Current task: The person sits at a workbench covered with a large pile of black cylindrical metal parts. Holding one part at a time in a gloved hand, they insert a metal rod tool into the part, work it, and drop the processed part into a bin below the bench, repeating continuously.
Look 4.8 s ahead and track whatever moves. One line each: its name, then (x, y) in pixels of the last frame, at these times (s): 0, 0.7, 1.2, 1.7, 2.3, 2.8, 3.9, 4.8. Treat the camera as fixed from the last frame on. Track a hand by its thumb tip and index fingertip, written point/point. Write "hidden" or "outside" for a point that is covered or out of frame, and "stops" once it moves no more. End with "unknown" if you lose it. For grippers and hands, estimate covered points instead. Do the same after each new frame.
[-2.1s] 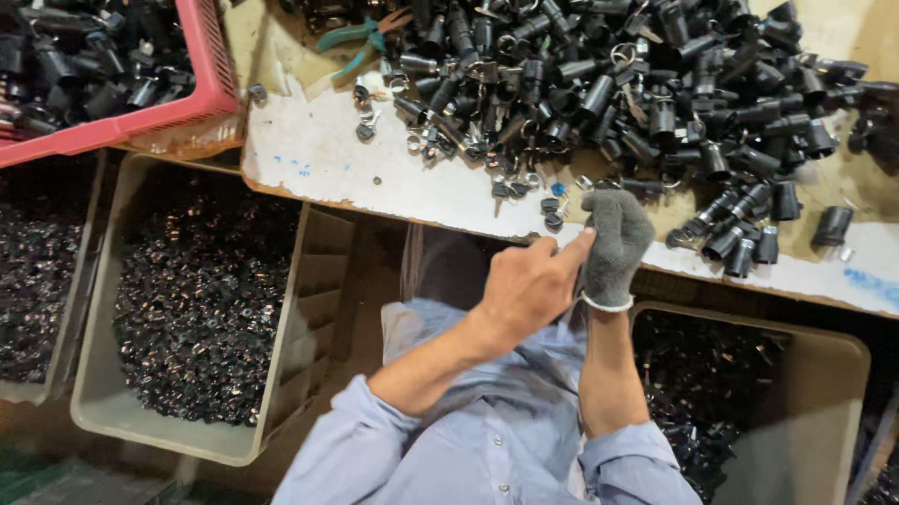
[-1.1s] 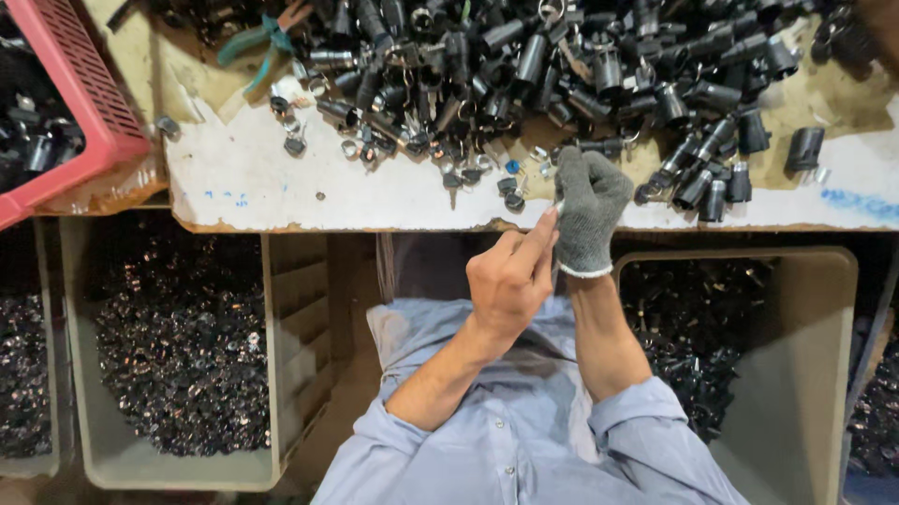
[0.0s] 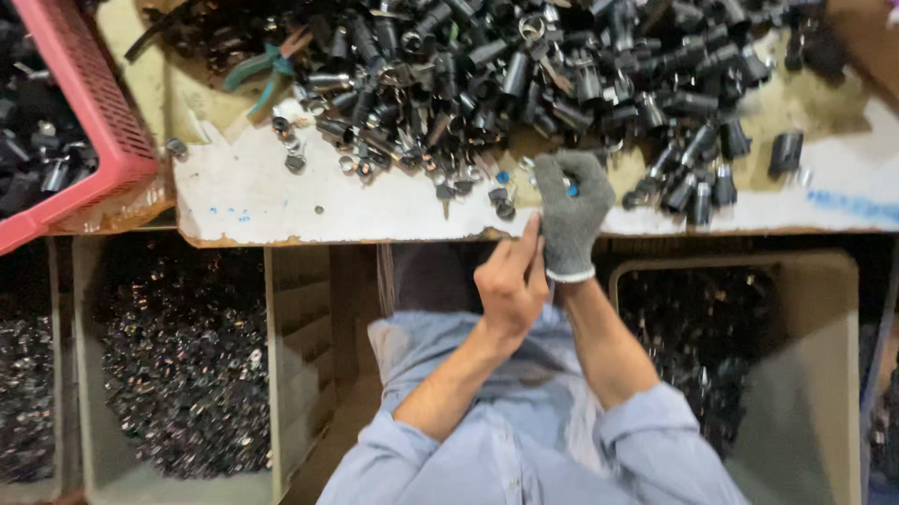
silver metal rod tool: (443, 212) (346, 203) (360, 229) (322, 130) (366, 133) (371, 108) (357, 169) (367, 166)
black cylindrical lock part: (570, 187) (561, 182) (558, 176) (550, 174) (548, 160) (537, 160) (537, 192) (551, 180)
left hand: (539, 242)/(536, 215) (343, 211)/(337, 183) (358, 238)/(334, 205) (362, 157)/(333, 126) (384, 154)/(369, 117) (391, 153)/(375, 102) (378, 182)/(347, 151) (384, 180)/(354, 152)
right hand: (544, 159)/(551, 166) (538, 190)/(564, 151) (532, 173)/(571, 144) (533, 181)/(556, 137) (530, 163)/(536, 141) (519, 146)/(522, 131) (509, 194)/(533, 170) (527, 175)/(540, 157)

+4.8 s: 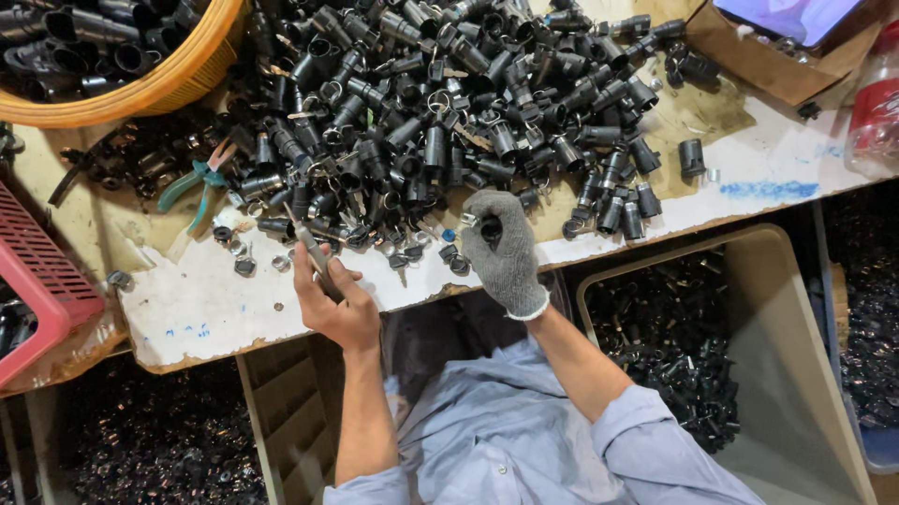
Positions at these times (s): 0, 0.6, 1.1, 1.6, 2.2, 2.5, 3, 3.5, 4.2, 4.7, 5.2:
silver metal rod tool: (313, 252) (323, 225) (332, 201) (352, 211) (335, 219) (334, 225) (414, 283) (474, 253) (488, 254) (488, 247) hidden
black cylindrical lock part: (490, 229) (491, 217) (484, 217) (494, 214) (505, 211) (494, 216) (494, 222) (497, 224) (505, 220) (509, 220) (516, 223)
left hand: (333, 261)/(297, 243) (341, 252)/(319, 231) (369, 231)/(327, 220) (386, 235)/(335, 231) (354, 243)/(327, 224) (346, 242)/(319, 226) (416, 294)/(406, 272) (473, 274)/(468, 250) (497, 288)/(496, 242) (491, 287)/(490, 237) (488, 237)/(492, 230)
right hand: (467, 227)/(474, 211) (479, 220)/(471, 199) (472, 215)/(462, 201) (515, 196)/(517, 187) (485, 203)/(488, 188) (475, 210)/(477, 194) (473, 216)/(481, 191) (475, 218)/(481, 202) (488, 219)/(493, 208) (490, 219)/(499, 211) (497, 218)/(506, 200)

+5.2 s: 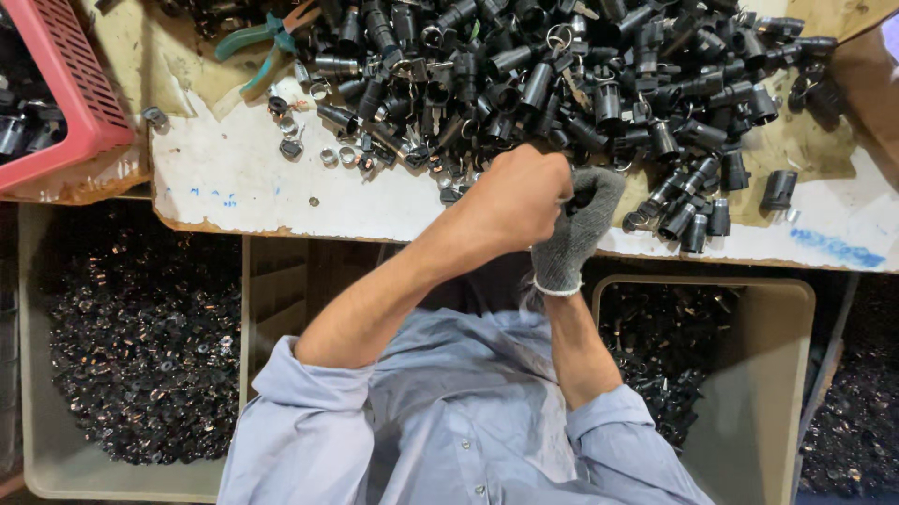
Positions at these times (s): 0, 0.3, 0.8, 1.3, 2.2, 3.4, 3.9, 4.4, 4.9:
silver metal rod tool: hidden hidden hidden (384, 166) (397, 176) (400, 165) (391, 161) (407, 174) (403, 166)
black cylindrical lock part: (579, 199) (579, 198) (580, 196) (632, 224) hidden hidden hidden hidden hidden
left hand: (552, 203)/(558, 198) (577, 223)/(576, 220) (539, 247)/(561, 205) (402, 166)/(385, 142) (408, 172)/(391, 151) (418, 168)/(398, 143) (410, 164)/(390, 141) (419, 178)/(402, 155) (414, 171)/(395, 145)
right hand: (561, 187)/(578, 172) (548, 198)/(563, 175) (553, 194)/(571, 175) (610, 199)/(627, 198) (716, 139)/(732, 109) (489, 259)/(462, 226) (457, 84)/(452, 60) (562, 171)/(588, 143) (533, 81)/(547, 57)

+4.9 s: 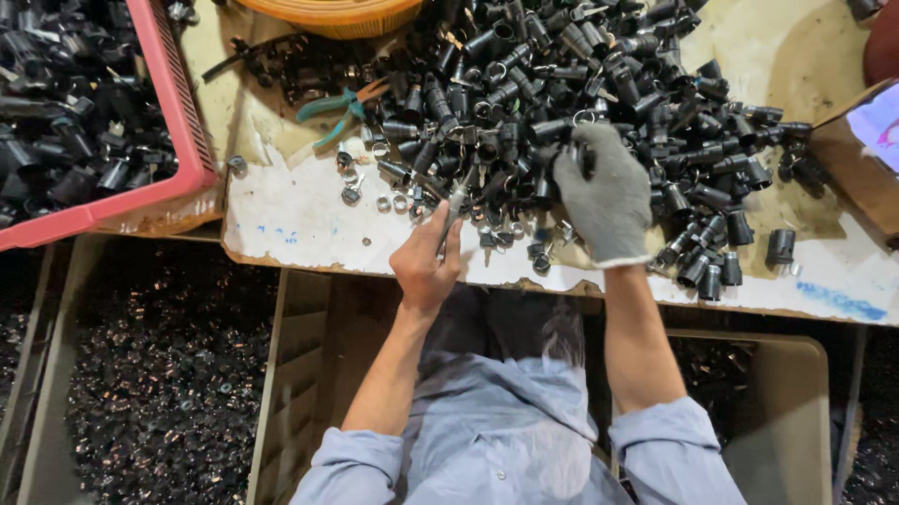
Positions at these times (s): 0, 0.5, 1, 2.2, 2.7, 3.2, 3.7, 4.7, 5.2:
silver metal rod tool: (451, 217) (452, 221) (452, 218) (375, 195) (366, 205) stops
black cylindrical lock part: (583, 159) (640, 206) (614, 261) (591, 246) (578, 236) (575, 252) (570, 254) (573, 259) (574, 261)
left hand: (457, 223)/(444, 201) (458, 225)/(446, 203) (457, 224)/(446, 203) (385, 207)/(369, 176) (462, 232)/(479, 209) (501, 239)/(492, 224) (564, 262)/(566, 251) (357, 161)/(327, 149) (439, 223)/(427, 212)
right hand: (565, 152)/(577, 134) (619, 218)/(642, 167) (589, 228)/(594, 234) (574, 213)/(586, 233) (557, 218)/(601, 202) (552, 231)/(567, 229) (540, 246)/(565, 236) (573, 237)/(567, 234) (560, 241)/(570, 233)

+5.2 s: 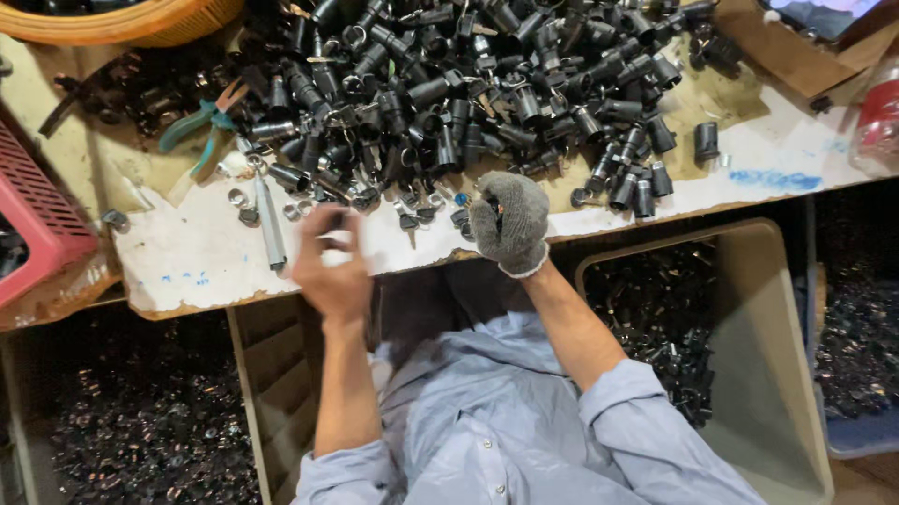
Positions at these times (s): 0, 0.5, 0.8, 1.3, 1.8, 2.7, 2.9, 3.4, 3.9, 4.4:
black cylindrical lock part: (496, 213) (625, 296) hidden hidden hidden hidden hidden hidden hidden hidden
black cylindrical lock part: hidden hidden hidden (527, 131) (509, 208) (478, 194) (469, 196) (470, 203) (501, 206) (510, 201)
left hand: (347, 214)/(330, 206) (394, 222)/(379, 209) (394, 219)/(379, 206) (396, 213)/(377, 199) (392, 213)/(376, 197) (384, 205)/(371, 190) (447, 211)/(438, 198) (467, 205)/(466, 192) (406, 205)/(403, 195) (384, 205)/(380, 194)
right hand: (475, 197)/(484, 185) (609, 283)/(624, 276) (578, 235)/(585, 230) (515, 141)/(528, 113) (476, 187)/(491, 193) (454, 180)/(474, 176) (455, 193)/(469, 181) (460, 200)/(462, 164) (483, 194)/(487, 179) (503, 191)/(494, 183)

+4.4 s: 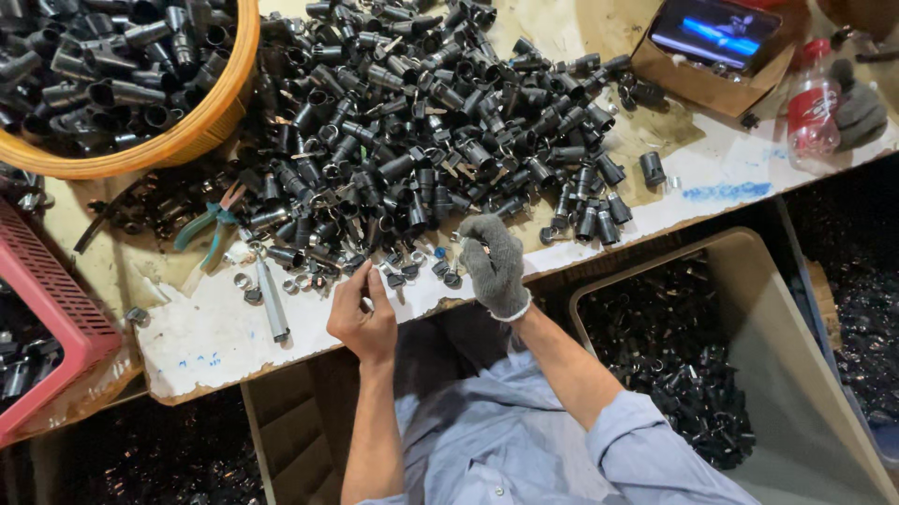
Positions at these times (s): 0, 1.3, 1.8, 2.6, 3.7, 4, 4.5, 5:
left hand: (372, 270)/(368, 261) (396, 273)/(392, 266) (390, 270)/(384, 264) (393, 268)/(387, 263) (301, 454)/(300, 455) (212, 454)/(156, 471) (227, 439)/(179, 448) (205, 448)/(178, 460)
right hand: (476, 242)/(466, 236) (587, 304)/(589, 278) (490, 256)/(489, 222) (383, 238)/(380, 216) (372, 292)/(374, 288) (378, 283)/(374, 283) (362, 293)/(366, 288) (360, 296)/(369, 292)

